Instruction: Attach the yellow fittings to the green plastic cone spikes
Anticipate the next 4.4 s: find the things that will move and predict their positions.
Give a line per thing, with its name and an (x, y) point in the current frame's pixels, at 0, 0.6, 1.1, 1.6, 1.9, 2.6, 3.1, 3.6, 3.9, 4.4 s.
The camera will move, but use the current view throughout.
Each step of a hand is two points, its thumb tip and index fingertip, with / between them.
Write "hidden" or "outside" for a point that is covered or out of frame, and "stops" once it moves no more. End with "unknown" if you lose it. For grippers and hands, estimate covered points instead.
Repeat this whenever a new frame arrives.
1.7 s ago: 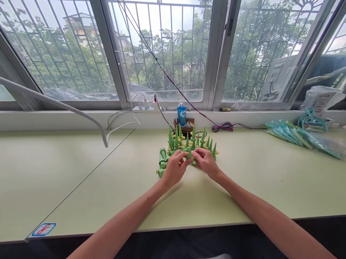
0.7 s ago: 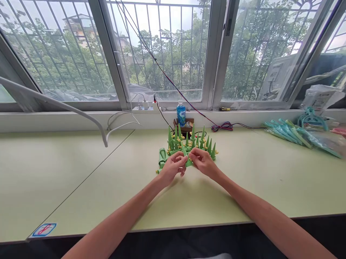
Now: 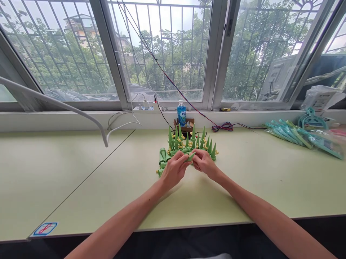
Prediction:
green plastic cone spike: (190, 158) (187, 154) (186, 154) (186, 153) (186, 154) (188, 156) (185, 158) (184, 159) (181, 158) (180, 158)
left hand: (190, 162)/(192, 162) (191, 159)/(186, 162) (190, 158)/(185, 162) (190, 158)/(188, 162) (190, 158)/(189, 164) (190, 158)/(187, 165) (187, 154)/(184, 160) (185, 160)/(184, 161) (183, 160)/(181, 161) (183, 159)/(181, 160)
right hand: (190, 155)/(193, 159) (189, 155)/(193, 160) (189, 155)/(193, 161) (189, 155)/(192, 160) (188, 157)/(192, 162) (184, 163)/(193, 165) (190, 153)/(191, 157) (187, 155)/(190, 161) (189, 148)/(194, 155) (192, 152)/(195, 156)

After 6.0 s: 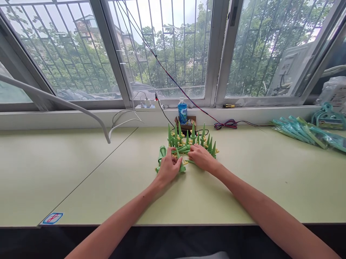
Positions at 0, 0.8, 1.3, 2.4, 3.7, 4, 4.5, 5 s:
left hand: (182, 158)/(178, 150) (184, 160)/(185, 158) (181, 153)/(181, 155) (180, 152)/(179, 160) (180, 152)/(180, 159) (180, 152)/(179, 158) (188, 165)/(188, 163) (187, 162)/(189, 162)
right hand: (190, 157)/(193, 160) (189, 155)/(191, 158) (187, 155)/(187, 158) (186, 155)/(184, 156) (186, 155)/(185, 156) stops

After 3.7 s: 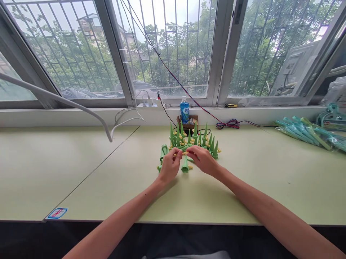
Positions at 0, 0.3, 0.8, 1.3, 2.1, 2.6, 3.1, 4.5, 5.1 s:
green plastic cone spike: (185, 164) (185, 164) (185, 164) (184, 164) (177, 154) (178, 154) hidden (181, 154) (181, 154)
left hand: (182, 151)/(181, 158) (181, 151)/(180, 157) (189, 164)/(189, 162) (188, 161)/(191, 161) (179, 151)/(181, 146) (180, 151)/(182, 146) unknown

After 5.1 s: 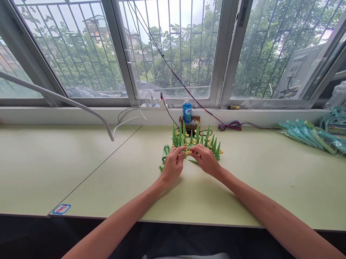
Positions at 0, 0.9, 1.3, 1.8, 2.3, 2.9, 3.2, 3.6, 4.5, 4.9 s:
right hand: (191, 154)/(189, 153) (191, 153)/(192, 157) (190, 154)/(191, 156) (190, 154)/(193, 160) (189, 155)/(189, 156) (189, 154)/(191, 157) (190, 155)/(190, 158) (190, 154)/(193, 159) (189, 156)/(192, 158) (191, 153)/(196, 162)

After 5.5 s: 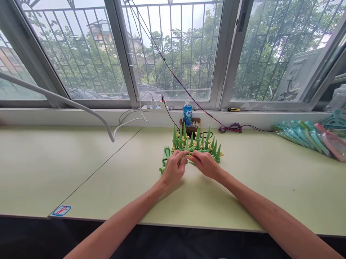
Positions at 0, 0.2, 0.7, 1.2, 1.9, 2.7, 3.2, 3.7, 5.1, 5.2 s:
green plastic cone spike: (185, 157) (185, 157) (186, 157) (186, 157) (186, 157) (186, 158) (186, 156) (188, 159) (167, 140) (168, 141)
left hand: (187, 157)/(191, 153) (187, 157)/(191, 154) (187, 157)/(191, 154) (188, 157)/(191, 154) (187, 157)/(191, 154) (188, 158)/(191, 155) (189, 160)/(189, 150) (190, 162)/(190, 162) (170, 139)/(170, 141) (170, 139)/(170, 142)

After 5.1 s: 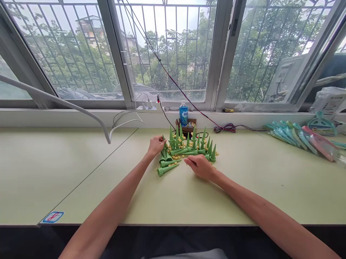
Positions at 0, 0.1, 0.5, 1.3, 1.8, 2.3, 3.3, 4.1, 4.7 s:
green plastic cone spike: (163, 157) (163, 157) (163, 157) (163, 157) (163, 157) (155, 160) (161, 157) (178, 156) (181, 156)
left hand: (166, 140)/(166, 142) (166, 141)/(166, 143) (168, 142)/(167, 144) (166, 147)/(166, 149) (169, 140)/(170, 140) (160, 147)/(159, 150) (165, 148)/(164, 150) (183, 152)/(179, 154) (159, 162)/(161, 164)
right hand: (186, 160)/(191, 168) (186, 160)/(192, 168) (186, 160)/(192, 168) (186, 160)/(193, 168) (186, 160)/(191, 166) (185, 163)/(187, 167) (184, 165)/(185, 169) (185, 162)/(184, 161) (186, 164)/(183, 159)

